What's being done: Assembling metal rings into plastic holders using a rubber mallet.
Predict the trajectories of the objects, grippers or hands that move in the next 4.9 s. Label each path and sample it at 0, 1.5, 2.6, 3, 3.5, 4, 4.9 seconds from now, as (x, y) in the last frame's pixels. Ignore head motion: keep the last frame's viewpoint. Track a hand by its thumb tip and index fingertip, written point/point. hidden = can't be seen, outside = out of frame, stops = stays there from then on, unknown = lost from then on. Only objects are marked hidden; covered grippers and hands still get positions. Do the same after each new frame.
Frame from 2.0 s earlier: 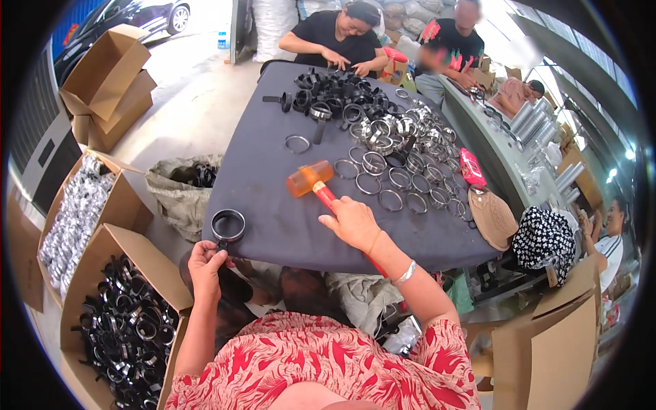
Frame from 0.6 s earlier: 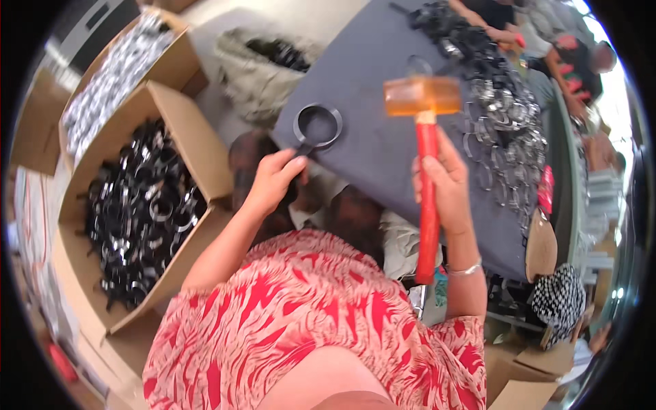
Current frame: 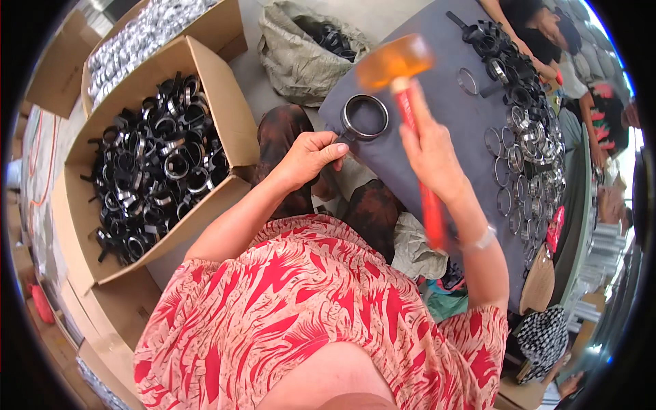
amber rubber mallet with red handle: (407, 111) (430, 142) (428, 145) (430, 141) (433, 150) (513, 105) (408, 175)
black plastic holder with metal ring: (364, 118) (347, 116) (347, 116) (350, 111) (355, 118) (359, 116) (364, 115)
left hand: (343, 148)/(336, 163) (329, 142)/(328, 156) (328, 143)/(326, 156) (330, 139)/(327, 153) (336, 144)/(330, 161) (340, 145)/(337, 159) (344, 148)/(341, 162)
right hand: (416, 125)/(419, 77) (430, 150)/(434, 123) (428, 149)/(430, 122) (429, 146)/(433, 119) (433, 152)/(439, 125) (480, 120)/(501, 76) (411, 193)/(420, 146)

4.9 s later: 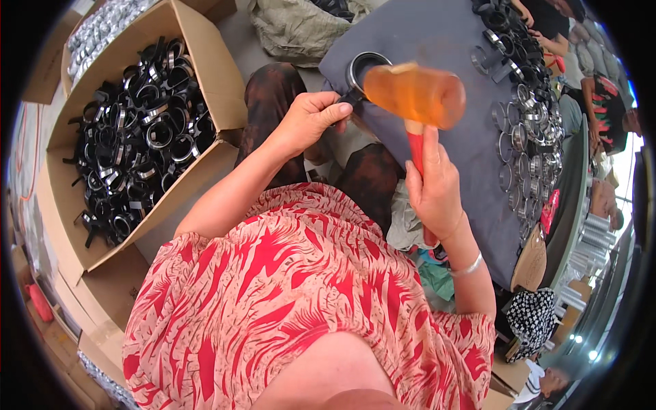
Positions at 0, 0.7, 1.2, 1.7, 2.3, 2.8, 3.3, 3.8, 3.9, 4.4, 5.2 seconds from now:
amber rubber mallet with red handle: (418, 141) (546, 41) (482, 81) (479, 131) (493, 159) (488, 160) (488, 164) (475, 115) (549, 97) (539, 120) (504, 158)
black plastic holder with metal ring: (369, 75) (363, 76) (368, 81) (342, 54) hidden hidden hidden hidden hidden hidden hidden
black plastic holder with metal ring: hidden hidden hidden hidden hidden (518, 55) (517, 68) (382, 89) (376, 86) (378, 91) (378, 91)
left hand: (347, 108)/(342, 123) (342, 108)/(336, 125) (342, 112)/(337, 128) (322, 85)/(321, 101) (186, 63)/(181, 56) (495, 56)/(475, 45) (456, 39)/(440, 44) (337, 111)/(334, 126) (338, 111)/(334, 126) (342, 114)/(338, 130) (344, 113)/(340, 127)
right hand: (419, 161)/(434, 111) (480, 33)/outside (493, 72)/(507, 36) (470, 139)/(493, 106) (492, 156)/(495, 151) (481, 162)/(494, 149) (484, 163)/(492, 151) (475, 132)/(496, 88) (512, 106)/(535, 56) (526, 120)/(550, 93) (466, 174)/(519, 138)

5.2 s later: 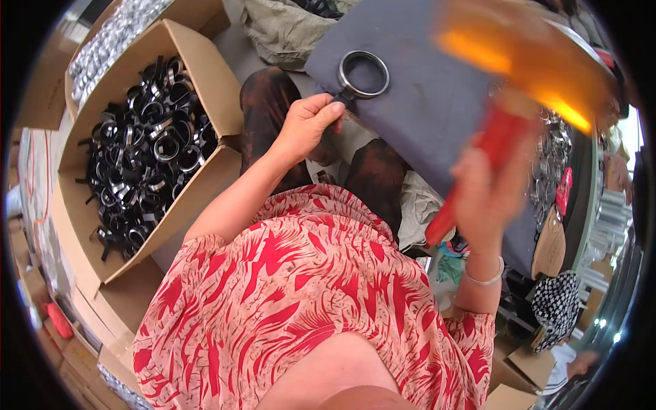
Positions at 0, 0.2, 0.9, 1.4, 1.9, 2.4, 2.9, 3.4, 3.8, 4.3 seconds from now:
amber rubber mallet with red handle: (502, 128) (398, 88) (442, 78) (504, 138) (498, 142) (494, 143) (497, 147) (468, 97) (447, 93) (464, 127)
black plastic holder with metal ring: (505, 49) (505, 49) (505, 49) (505, 49) (505, 49) (506, 51) (474, 39) (365, 79) (372, 82) (362, 79)
left hand: (340, 107)/(339, 122) (343, 109)/(341, 123) (347, 113)/(341, 125) (272, 69)/(275, 82) (148, 93)/(140, 85) (501, 54)/(482, 42) (448, 49)/(434, 45) (339, 107)/(337, 124) (343, 110)/(342, 125) (338, 110)/(338, 127)
right hand: (466, 151)/(515, 104) (404, 109)/(396, 54) (432, 86)/(437, 50) (500, 139)/(511, 115) (492, 140)/(498, 129) (487, 145)/(502, 133) (492, 147)/(508, 133) (465, 117)/(476, 68) (446, 96)/(455, 62) (462, 138)/(477, 103)

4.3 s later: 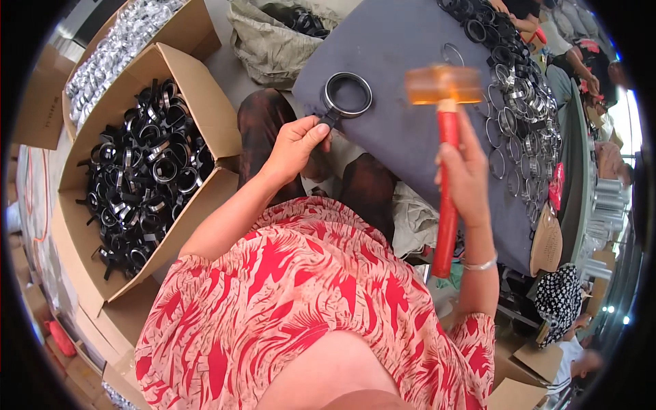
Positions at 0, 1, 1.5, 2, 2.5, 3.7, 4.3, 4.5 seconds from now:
amber rubber mallet with red handle: (448, 133) (402, 164) (403, 161) (391, 160) (415, 160) (438, 98) (498, 157) (480, 148)
black plastic holder with metal ring: (347, 95) (346, 92) (344, 93) (345, 92) (343, 95) (344, 91) (342, 88) (335, 87)
left hand: (326, 127)/(328, 142) (324, 124)/(323, 140) (320, 125)/(320, 140) (321, 125)/(321, 139) (329, 126)/(325, 142) (318, 125)/(317, 140) (312, 113)/(312, 127) (304, 112)/(305, 124)
right hand: (446, 145)/(460, 108) (395, 182)/(418, 138) (398, 183)/(420, 137) (394, 188)/(407, 144) (415, 182)/(421, 135) (425, 111)/(436, 77) (488, 160)/(500, 142) (469, 154)/(486, 132)

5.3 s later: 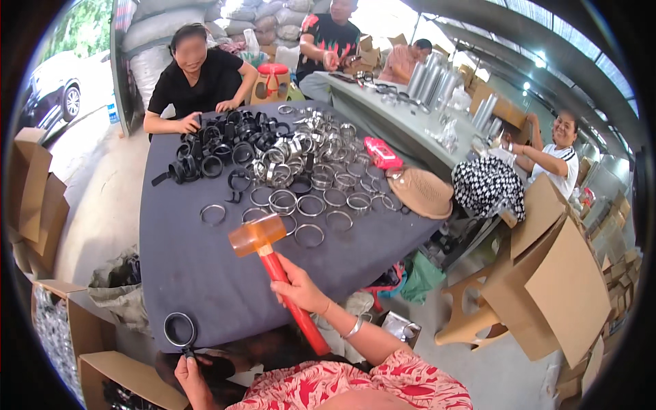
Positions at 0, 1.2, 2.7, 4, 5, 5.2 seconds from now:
amber rubber mallet with red handle: (275, 269) (240, 283) (247, 255) (298, 248) (295, 247) (287, 249)
black plastic holder with metal ring: (180, 330) (186, 318) (133, 346) hidden hidden hidden
black plastic holder with metal ring: (239, 181) (239, 181) hidden (238, 178) (181, 303) (171, 326)
left hand: (188, 353)/(199, 357) (198, 346)/(210, 351) (152, 368)/(164, 371) (242, 200)/(242, 198) (173, 321)/(174, 334) (170, 351)/(182, 353)
right hand: (271, 281)/(269, 246) (246, 297)/(230, 260) (248, 275)/(236, 238) (292, 261)/(295, 235) (290, 258)/(289, 233) (285, 254)/(280, 233)

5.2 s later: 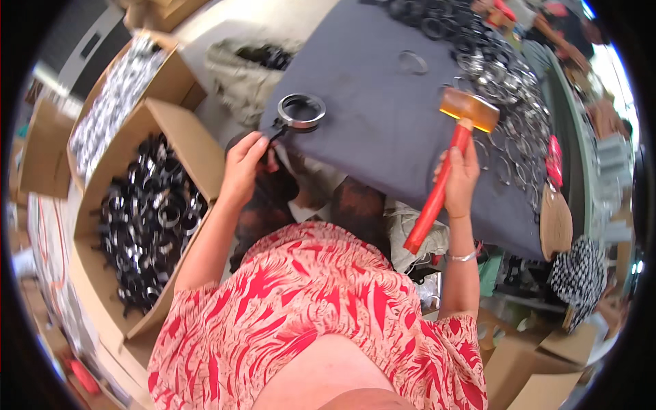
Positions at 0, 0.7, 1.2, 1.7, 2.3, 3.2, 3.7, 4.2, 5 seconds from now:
amber rubber mallet with red handle: (457, 146) (370, 110) (393, 131) (393, 138) (392, 144) (383, 154) (321, 132) (363, 85) (396, 162)
black plastic holder with metal ring: (300, 112) (296, 128) (302, 123) (302, 120) (298, 126) (296, 122) (291, 127) (295, 125) (297, 127)
left hand: (266, 136)/(275, 146) (293, 154)/(298, 171) (294, 149)/(298, 165) (289, 152)/(294, 168) (290, 155)/(295, 172) (292, 152)/(298, 166) (298, 150)/(303, 167) (296, 152)/(302, 167) (286, 154)/(292, 168)
right hand: (454, 148)/(461, 129) (369, 128)/(365, 92) (383, 138)/(387, 99) (391, 146)/(396, 114) (394, 146)/(395, 117) (395, 174)/(408, 132) (341, 146)/(318, 103) (359, 87)/(356, 49) (394, 172)/(403, 129)

